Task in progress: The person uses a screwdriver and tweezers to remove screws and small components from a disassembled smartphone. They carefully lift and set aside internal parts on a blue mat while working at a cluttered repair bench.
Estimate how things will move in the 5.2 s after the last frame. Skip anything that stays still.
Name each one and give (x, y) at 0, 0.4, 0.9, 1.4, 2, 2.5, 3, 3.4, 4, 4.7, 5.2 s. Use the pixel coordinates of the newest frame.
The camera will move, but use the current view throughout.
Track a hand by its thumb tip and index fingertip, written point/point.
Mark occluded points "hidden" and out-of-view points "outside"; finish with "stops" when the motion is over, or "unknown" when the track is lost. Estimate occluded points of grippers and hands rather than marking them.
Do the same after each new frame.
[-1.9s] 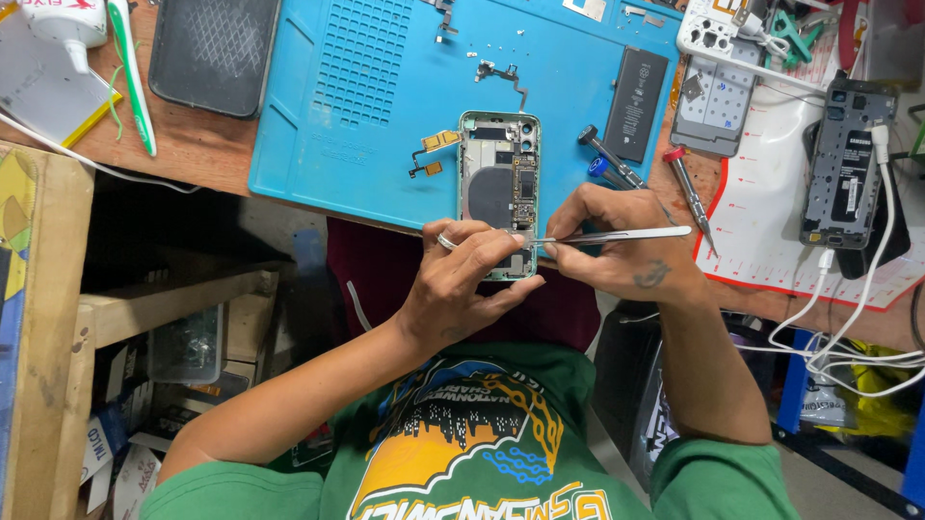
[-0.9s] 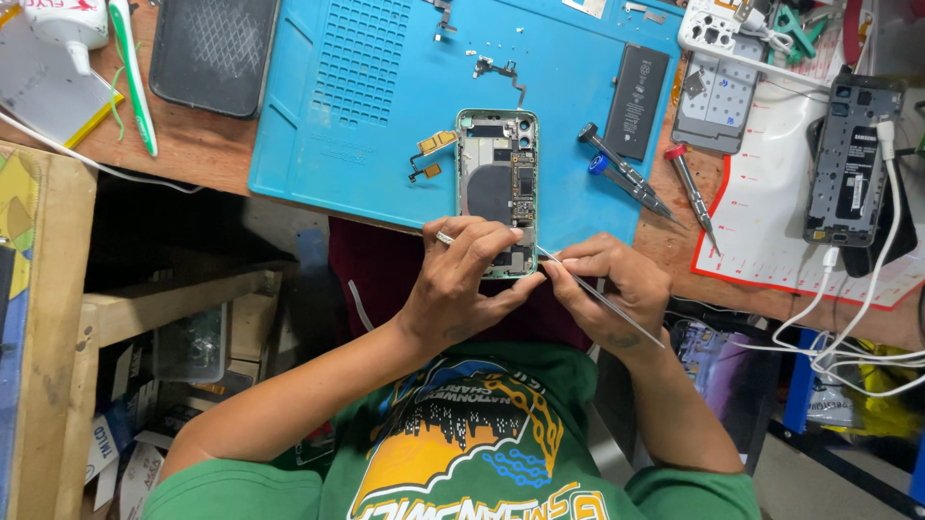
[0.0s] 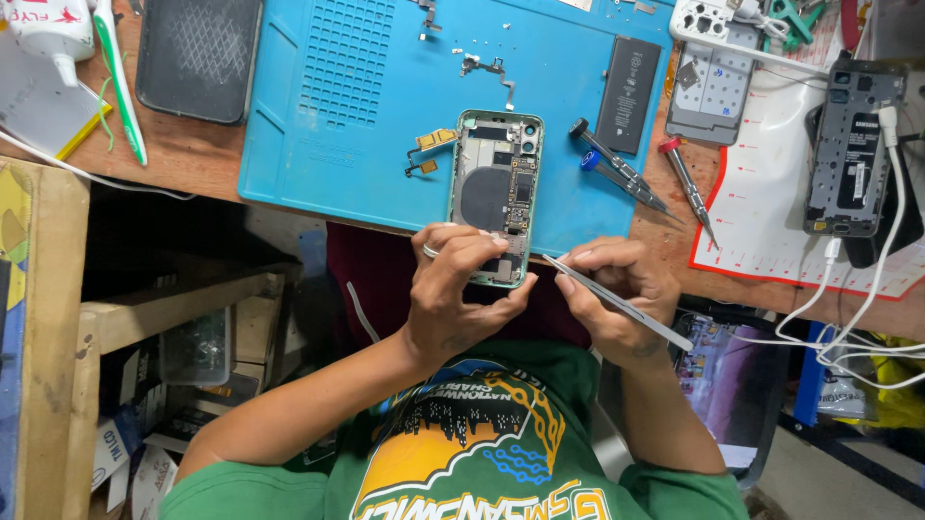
metal tweezers: (617, 302) (610, 292) (607, 286) (608, 285) (608, 283) (607, 283) (608, 283) (637, 276) (589, 235) (574, 219) (565, 209)
right hand: (565, 279)/(585, 262) (558, 280)/(571, 271) (552, 276)/(566, 271) (553, 274)/(566, 271) (551, 272)/(564, 269) (549, 271)/(563, 271) (549, 272)/(563, 269) (589, 265)/(590, 267) (538, 253)/(544, 224) (535, 251)/(535, 221) (536, 246)/(542, 223)

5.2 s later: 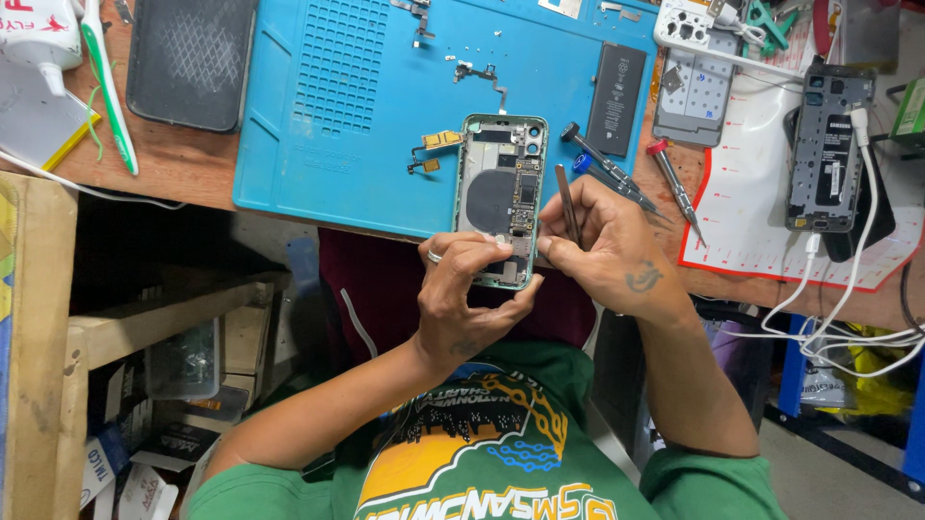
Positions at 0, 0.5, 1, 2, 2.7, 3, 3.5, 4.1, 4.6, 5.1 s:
metal tweezers: (569, 207) (571, 205) (570, 216) (679, 23) (610, 18) (582, 19) (624, 114) (579, 219) (568, 232) (556, 229)
small green SIM tray: (539, 248) (540, 249) (540, 250) hidden (582, 35) (559, 43) stops
left hand: (535, 279)/(505, 250) (533, 279)/(503, 250) (532, 281)/(503, 252) (536, 282)/(522, 243) (537, 278)/(520, 238) (536, 276)/(519, 236) (525, 270)/(517, 219) (514, 229)/(511, 223) stops
right hand: (543, 243)/(548, 221) (548, 242)/(540, 217) (550, 249)/(547, 234) (660, 36)/(650, 30) (605, 33)/(591, 26) (583, 38)/(571, 27) (604, 118)/(600, 101) (547, 220)/(545, 205) (540, 242)/(541, 223) (531, 253)/(539, 226)

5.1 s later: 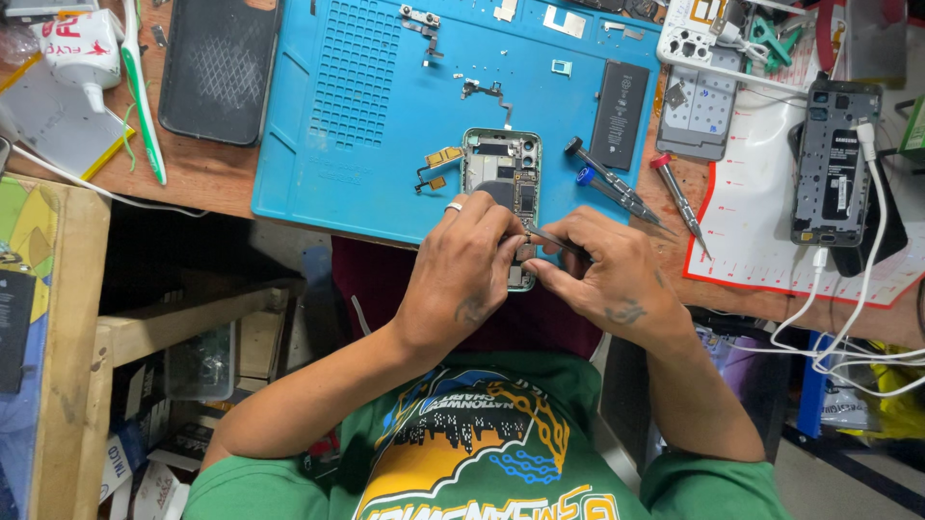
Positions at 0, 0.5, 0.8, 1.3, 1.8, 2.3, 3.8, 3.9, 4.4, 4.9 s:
metal tweezers: (558, 243) (554, 243) (554, 243) (553, 243) (563, 245) (594, 247) (590, 222) (593, 217) (615, 217) (645, 176)
left hand: (516, 241)/(511, 235) (522, 242)/(516, 239) (526, 244)/(515, 237) (516, 257)/(515, 245) (519, 256)/(522, 240) (525, 266)/(520, 248) (517, 305)/(524, 248) stops
right hand: (533, 266)/(541, 239) (534, 267)/(545, 244) (532, 267)/(546, 248) (531, 268)/(545, 249) (540, 265)/(550, 244) (567, 244)/(566, 227) (560, 223)/(578, 216) (571, 218)/(581, 207) (600, 218)/(606, 210) (618, 177)/(619, 163)

